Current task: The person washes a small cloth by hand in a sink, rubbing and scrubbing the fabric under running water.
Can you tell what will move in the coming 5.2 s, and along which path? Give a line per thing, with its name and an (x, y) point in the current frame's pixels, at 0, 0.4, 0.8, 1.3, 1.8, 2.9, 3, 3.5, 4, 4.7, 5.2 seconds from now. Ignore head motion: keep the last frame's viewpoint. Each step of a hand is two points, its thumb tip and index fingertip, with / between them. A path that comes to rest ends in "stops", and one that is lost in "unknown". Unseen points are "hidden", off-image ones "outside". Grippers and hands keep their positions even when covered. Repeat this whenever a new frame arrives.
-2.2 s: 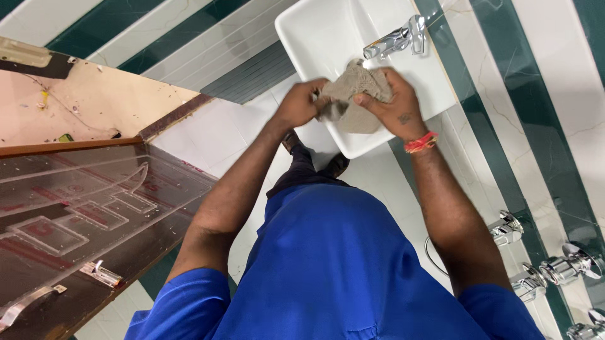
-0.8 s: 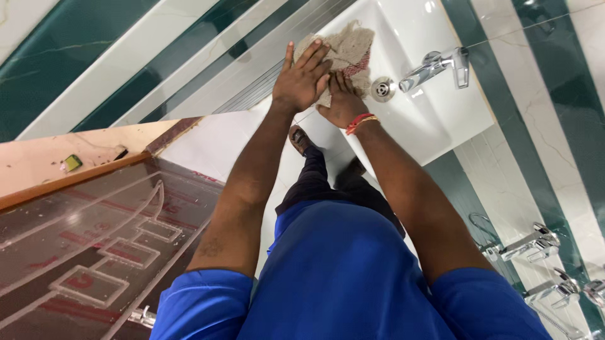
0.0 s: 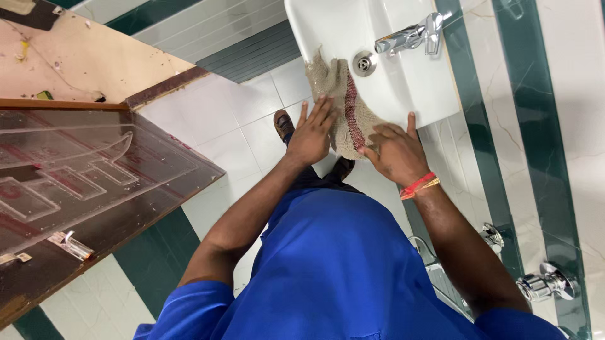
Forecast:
beige cloth with red stripe: (347, 111) (339, 68) (342, 46) (344, 108) (355, 91) (357, 109) (362, 116) (355, 98) (343, 67) (343, 111) (339, 58)
left hand: (322, 132)/(338, 107) (321, 87)/(335, 76) (321, 64)/(333, 48) (339, 137)/(339, 120) (353, 119)/(350, 104) (361, 139)/(359, 118) (362, 146)/(360, 127) (349, 114)/(346, 94) (338, 85)/(335, 66) (333, 141)/(335, 123) (331, 72)/(333, 57)
right hand: (358, 155)/(370, 139) (323, 112)/(341, 82) (312, 84)/(333, 53) (338, 157)/(347, 126) (356, 118)/(358, 102) (365, 141)/(370, 124) (369, 147)/(375, 133) (353, 119)/(354, 94) (338, 91)/(344, 70) (329, 153)/(344, 126) (322, 92)/(341, 64)

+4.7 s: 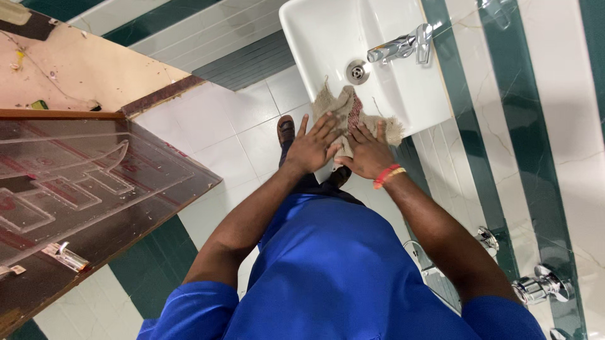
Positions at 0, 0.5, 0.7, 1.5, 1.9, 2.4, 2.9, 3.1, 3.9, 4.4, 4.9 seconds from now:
beige cloth with red stripe: (350, 118) (344, 65) (357, 58) (394, 147) (403, 159) (400, 166) (399, 201) (401, 189) (411, 116) (389, 147) (407, 156)
left hand: (340, 148)/(341, 130) (338, 80)/(339, 65) (343, 77)/(347, 59) (378, 176)/(401, 166) (381, 166)/(399, 160) (372, 164)/(397, 160) (392, 222)/(395, 207) (392, 207)/(394, 194) (408, 122)/(426, 99) (393, 168)/(390, 145) (412, 178)/(402, 146)
right hand: (336, 160)/(350, 132) (327, 99)/(346, 71) (333, 94)/(354, 67) (378, 192)/(401, 173) (380, 187)/(404, 165) (377, 192)/(399, 172) (380, 236)/(395, 218) (389, 221)/(395, 207) (398, 132)/(421, 108) (391, 176)/(397, 154) (419, 172)/(412, 157)

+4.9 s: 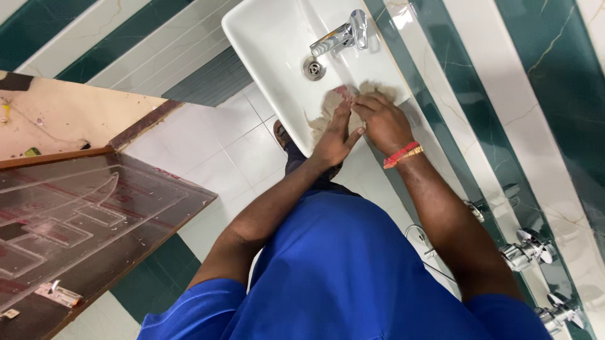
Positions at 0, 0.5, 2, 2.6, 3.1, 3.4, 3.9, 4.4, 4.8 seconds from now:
beige cloth with red stripe: (353, 109) (368, 88) (365, 119) (359, 106) (358, 99) (363, 110) (359, 130) (341, 145) (322, 162)
left hand: (362, 130)/(349, 101) (365, 106)/(350, 78) (373, 145)/(352, 119) (369, 129)/(344, 107) (358, 101)/(333, 79) (373, 142)/(351, 105) (343, 154)/(350, 139) (336, 156)/(333, 128) (339, 145)/(331, 142)
right hand: (365, 121)/(356, 107) (366, 105)/(379, 80) (376, 145)/(378, 120) (368, 127)/(371, 102) (361, 104)/(360, 74) (372, 132)/(378, 107) (364, 137)/(369, 119) (366, 137)/(355, 127) (335, 159)/(333, 143)

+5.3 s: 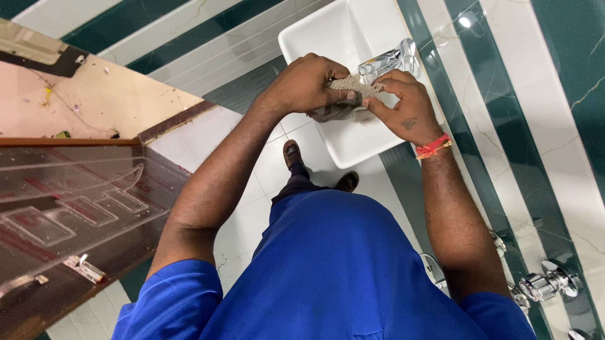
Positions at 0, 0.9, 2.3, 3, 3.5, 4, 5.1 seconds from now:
beige cloth with red stripe: (350, 94) (372, 68) (356, 64) (342, 55) (312, 90) (331, 80) (329, 68)
left hand: (349, 99)/(345, 87) (365, 109)/(355, 95) (299, 35)/(297, 39) (287, 18)/(283, 10) (262, 98)/(261, 91) (293, 44)/(302, 28) (293, 60)/(298, 53)
right hand: (369, 102)/(372, 87) (380, 77)/(368, 78) (414, 62)/(417, 49) (409, 58)/(416, 51) (353, 135)/(355, 130) (366, 99)/(372, 77) (359, 81)/(355, 73)

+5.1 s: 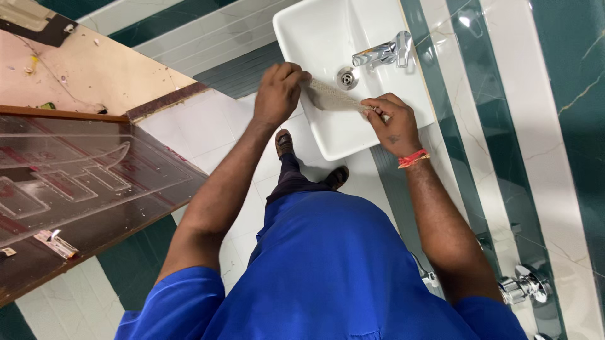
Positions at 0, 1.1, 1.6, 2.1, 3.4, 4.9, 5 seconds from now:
beige cloth with red stripe: (336, 97) (325, 47) (326, 50) (340, 105) (342, 124) (363, 146) (363, 150)
left hand: (299, 86)/(304, 79) (312, 57)/(315, 43) (314, 64)/(316, 50) (329, 125)/(331, 113) (337, 148)/(338, 134) (344, 170)/(350, 157) (342, 170)/(351, 157)
right hand: (366, 114)/(362, 105) (313, 71)/(318, 54) (316, 79)/(319, 65) (338, 126)/(344, 127) (348, 144)/(353, 145) (350, 175)/(356, 168) (348, 178)/(357, 166)

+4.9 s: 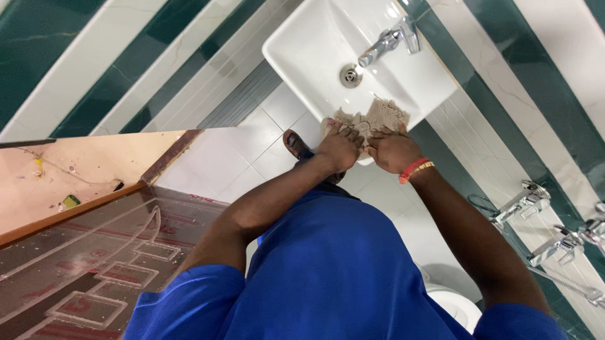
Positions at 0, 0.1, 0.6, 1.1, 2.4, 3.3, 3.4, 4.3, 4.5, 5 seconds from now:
beige cloth with red stripe: (367, 121) (369, 124) (361, 102) (362, 126) (360, 116) (364, 123) (363, 118) (335, 126) (326, 123) (291, 87)
left hand: (360, 150)/(360, 137) (358, 151)/(361, 136) (343, 121)/(347, 101) (336, 137)/(357, 118) (345, 133)/(356, 108) (356, 139)/(355, 126) (355, 130)/(353, 116) (337, 144)/(331, 125) (323, 147)/(317, 130) (283, 97)/(282, 81)
right hand: (367, 152)/(370, 144) (367, 155)/(370, 141) (337, 131)/(352, 101) (355, 160)/(367, 130) (346, 132)/(357, 112) (359, 145)/(362, 130) (357, 137)/(358, 121) (340, 149)/(338, 131) (331, 146)/(328, 131) (286, 107)/(291, 92)

